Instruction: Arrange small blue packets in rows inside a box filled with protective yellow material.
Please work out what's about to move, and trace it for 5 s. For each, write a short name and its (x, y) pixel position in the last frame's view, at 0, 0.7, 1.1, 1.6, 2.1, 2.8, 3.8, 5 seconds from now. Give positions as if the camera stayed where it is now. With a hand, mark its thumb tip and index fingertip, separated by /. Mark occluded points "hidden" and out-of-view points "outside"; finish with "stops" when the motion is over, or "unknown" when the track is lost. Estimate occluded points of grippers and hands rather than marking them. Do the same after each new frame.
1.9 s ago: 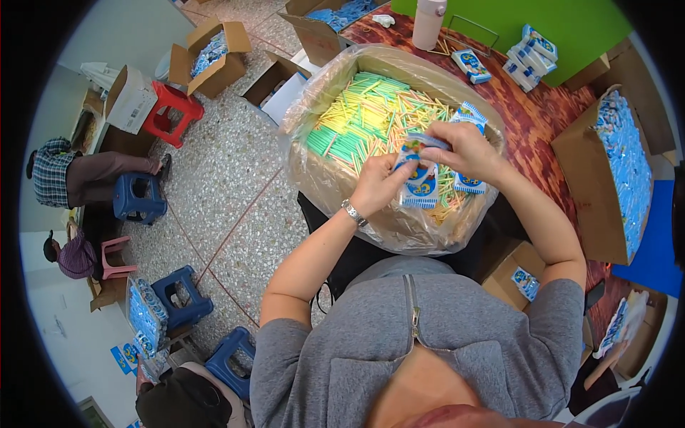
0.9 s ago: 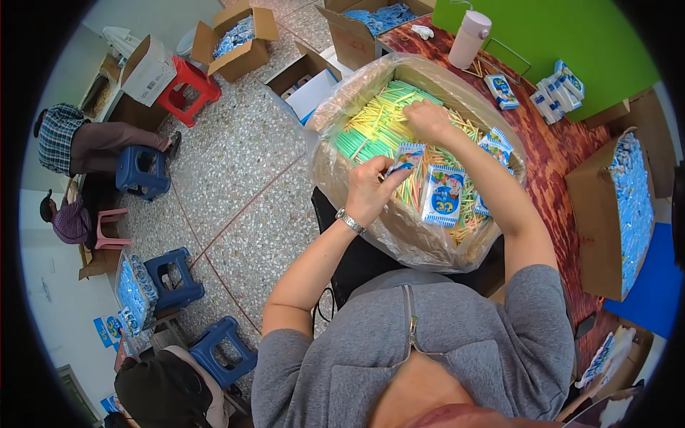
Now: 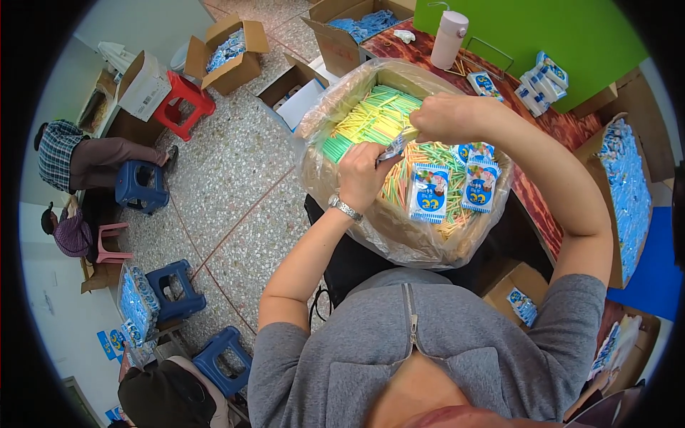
blue candy packet: (393, 149) (452, 160) (465, 193) (473, 190) (481, 172) (478, 176) (489, 170) (490, 172)
blue candy packet: (479, 185) (479, 185) (479, 185) (484, 199) (500, 165) (500, 167) (506, 155) (508, 147)
blue candy packet: (475, 152) (475, 152) (475, 152) (475, 152) (475, 152) (486, 142) (481, 148) (472, 145)
blue candy packet: (429, 193) (429, 193) (429, 193) (429, 193) (429, 193) (429, 193) (429, 193) (388, 152)
left hand: (397, 160)/(384, 154) (429, 175)/(417, 157) (420, 199)/(413, 161) (451, 201)/(456, 179) (467, 172)/(470, 130) (479, 159)/(470, 131) (471, 135)/(469, 123) (389, 169)/(377, 174)
right hand: (425, 142)/(433, 130) (460, 167)/(458, 148) (460, 173)/(462, 154) (472, 190)/(482, 149) (491, 158)/(499, 137) (500, 159)/(504, 153) (497, 161)/(508, 157) (396, 125)/(394, 122)

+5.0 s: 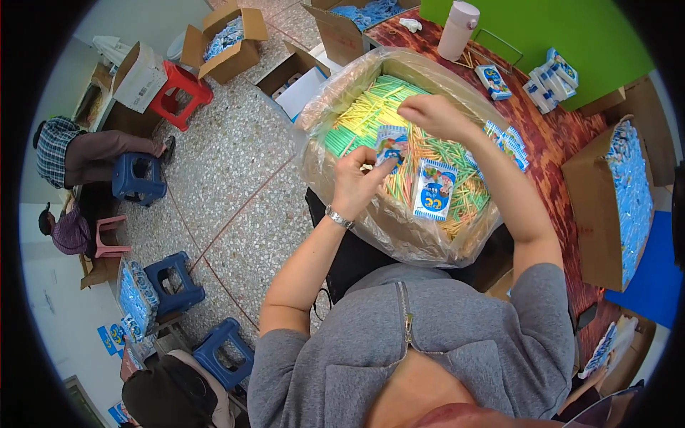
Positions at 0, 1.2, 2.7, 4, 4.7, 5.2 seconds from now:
blue candy packet: (392, 147) (386, 140) (398, 144) (466, 119) stops
blue candy packet: (435, 189) (435, 189) (435, 189) (438, 181) (389, 156) (380, 141)
bunch of colored candy sticks: hidden (401, 117) (413, 130) hidden hidden hidden
left hand: (393, 165)/(380, 169) (382, 155)/(369, 155) (399, 151)/(389, 143) (413, 170)/(409, 162) (386, 162)/(383, 167) (380, 160)/(368, 163)
right hand: (400, 118)/(397, 115) (411, 127)/(423, 118) (430, 141)/(434, 128) (442, 163)/(442, 155) (379, 127)/(389, 124) (384, 143)/(380, 135)

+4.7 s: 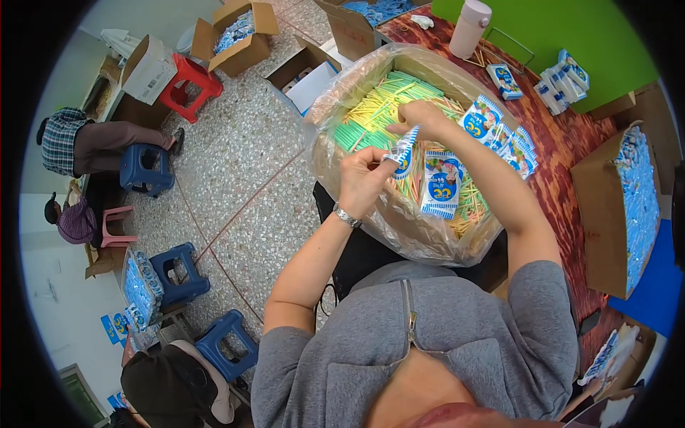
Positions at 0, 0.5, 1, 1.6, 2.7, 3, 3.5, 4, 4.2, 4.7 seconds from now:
blue candy packet: (402, 152) (393, 137) (368, 138) (381, 129) (389, 134) (398, 137) (415, 131) (474, 136) (473, 138) (484, 122)
bunch of colored candy sticks: hidden hidden (397, 124) (413, 99) (406, 114) (416, 119) hidden hidden hidden hidden
left hand: (399, 158)/(396, 163) (393, 156)/(380, 158) (374, 150)/(358, 154) (384, 146)/(365, 143) (394, 153)/(370, 151) (402, 156)/(379, 150) (419, 150)/(401, 139) (434, 166)/(431, 152) (435, 184)/(434, 177) (436, 176)/(424, 172)
right hand: (393, 123)/(403, 120) (398, 139)/(394, 131) (395, 133)/(407, 126) (416, 112)/(430, 113) (427, 119)/(432, 106) (437, 120)/(441, 106) (442, 142)/(410, 99) (485, 132)/(481, 112) (469, 143)/(469, 124) (449, 156)/(449, 150)

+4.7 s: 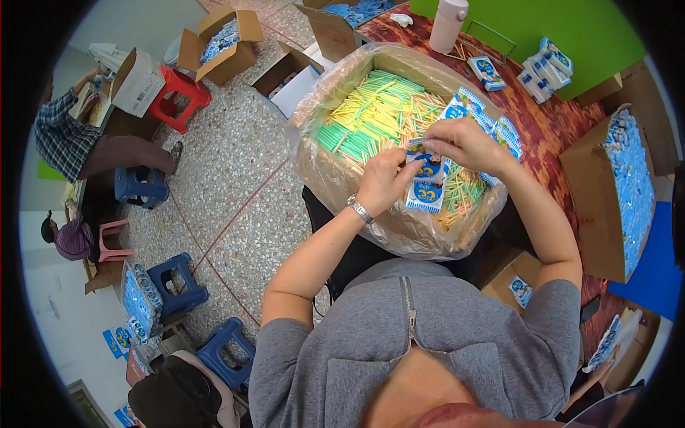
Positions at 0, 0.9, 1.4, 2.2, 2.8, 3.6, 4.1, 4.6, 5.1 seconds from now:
blue candy packet: (426, 164) (430, 131) (353, 121) (351, 123) (371, 120) (363, 107) (373, 104) (399, 110) (407, 129)
blue candy packet: (426, 190) (409, 179) (397, 180) (368, 182) stops
bunch of colored candy sticks: hidden hidden hidden (385, 126) (414, 93) (402, 160) (403, 153) (405, 160) (432, 114)
left hand: (418, 170)/(407, 167) (411, 167)/(390, 131) (361, 129)/(351, 140) (359, 129)/(353, 139) (378, 133)/(361, 138) (374, 103)/(377, 107) (379, 102)/(384, 102) (403, 110)/(407, 106) (410, 145)/(387, 145)
right hand: (430, 149)/(429, 143) (428, 118)/(428, 113) (380, 107)/(378, 107) (381, 131)/(389, 124) (409, 100)/(411, 114) (400, 150)/(396, 160) (396, 157)/(394, 165) (395, 163)/(399, 179) (437, 121)/(447, 109)

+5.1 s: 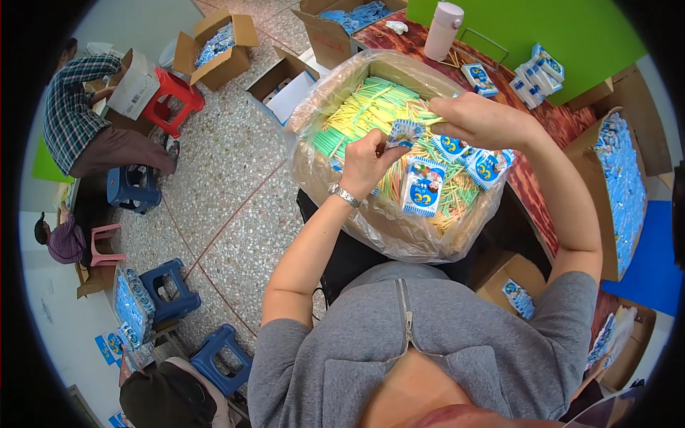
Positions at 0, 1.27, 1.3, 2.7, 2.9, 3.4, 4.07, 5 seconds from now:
blue candy packet: (404, 135) (411, 138) (412, 137) (462, 117) stops
blue candy packet: (338, 165) hidden hidden (391, 144) (405, 152) (421, 181) (416, 174) (385, 126)
bunch of colored candy sticks: (429, 120) (416, 129) (416, 130) hidden hidden hidden hidden hidden
bunch of colored candy sticks: hidden hidden hidden hidden hidden hidden (372, 136) (423, 109)
left hand: (407, 150)/(384, 151) (407, 155)/(396, 145) (408, 154)/(397, 143) (390, 143)/(392, 140) (398, 151)/(397, 154) (411, 191)/(396, 186) (411, 192)/(394, 185) (385, 143)/(371, 144)
right hand: (434, 127)/(443, 116) (431, 154)/(453, 134) (427, 150)/(440, 127) (402, 127)/(398, 120) (395, 135)/(401, 129) (409, 131)/(404, 127) (369, 143)/(379, 136) (421, 118)/(428, 127)

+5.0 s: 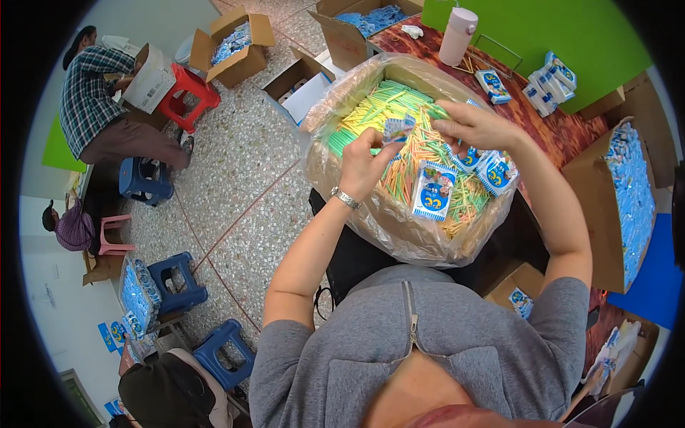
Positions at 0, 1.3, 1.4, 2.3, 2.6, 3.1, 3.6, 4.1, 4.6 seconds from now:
blue candy packet: (397, 129) (470, 154) (473, 156) (486, 139) (486, 139) (486, 139) (486, 139) hidden hidden
blue candy packet: (435, 190) (435, 190) (435, 190) (435, 179) (418, 172) (393, 167) (384, 143) (406, 165) (404, 163)
left hand: (397, 146)/(383, 147) (428, 206)/(423, 200) (428, 210)/(422, 204) (431, 183)/(422, 179) (412, 179)/(405, 183) (386, 172)/(385, 178) (387, 162)/(377, 167) (405, 181)/(384, 182) (403, 179)/(384, 180)
right hand: (432, 122)/(440, 131) (482, 139)/(479, 117) (487, 142)/(487, 121) (451, 167)/(450, 159) (413, 132)/(408, 129) (372, 124)/(373, 101) (379, 146)/(380, 138) (377, 119)/(359, 106) (371, 117)/(372, 108)

